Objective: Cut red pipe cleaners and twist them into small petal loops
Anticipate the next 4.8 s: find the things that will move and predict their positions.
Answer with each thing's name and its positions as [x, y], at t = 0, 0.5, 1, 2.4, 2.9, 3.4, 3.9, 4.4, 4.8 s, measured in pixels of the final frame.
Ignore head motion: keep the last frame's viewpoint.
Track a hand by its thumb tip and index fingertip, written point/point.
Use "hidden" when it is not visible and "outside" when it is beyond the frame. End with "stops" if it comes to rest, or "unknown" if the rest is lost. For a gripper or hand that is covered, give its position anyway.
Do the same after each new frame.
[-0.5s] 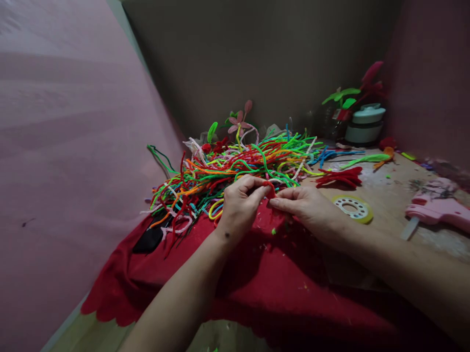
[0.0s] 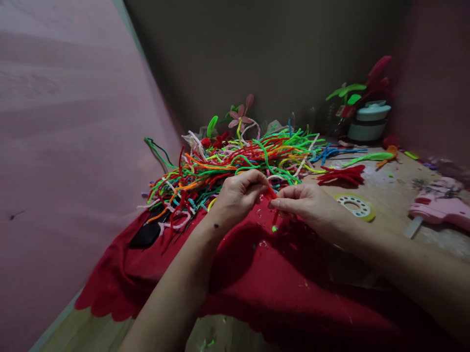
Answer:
red pipe cleaner petal with green stem: [272, 196] [271, 199] [274, 198] [276, 190] [275, 189] [273, 190] [273, 188] [278, 183] [278, 183]
left hand: [266, 189]/[268, 192] [274, 188]/[273, 192] [275, 188]/[272, 199] [280, 202]/[276, 204] [280, 199]/[279, 194] [276, 199]/[277, 199] [275, 197]/[275, 196] [285, 191]/[280, 183] [284, 188]/[285, 191]
right hand: [269, 205]/[279, 216] [272, 201]/[280, 218] [281, 201]/[291, 215] [286, 197]/[278, 198] [287, 196]/[279, 199] [286, 195]/[278, 198] [284, 192]/[279, 198] [286, 192]/[280, 198] [288, 190]/[283, 196]

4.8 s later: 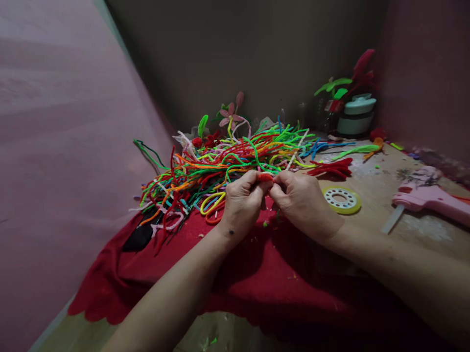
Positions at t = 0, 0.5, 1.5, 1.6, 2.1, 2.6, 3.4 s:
red pipe cleaner petal with green stem: [266, 179] [261, 182] [263, 192] [264, 192] [264, 183] [275, 174] [275, 177]
left hand: [272, 184]/[273, 187] [267, 185]/[264, 186] [268, 182]/[268, 190] [269, 181]/[268, 190] [263, 170]/[262, 185] [269, 186]/[265, 199] [272, 193]/[272, 193]
right hand: [276, 185]/[272, 192] [264, 195]/[265, 202] [261, 202]/[267, 209] [261, 202]/[269, 210] [262, 191]/[268, 200] [267, 178]/[271, 189] [266, 184]/[268, 186]

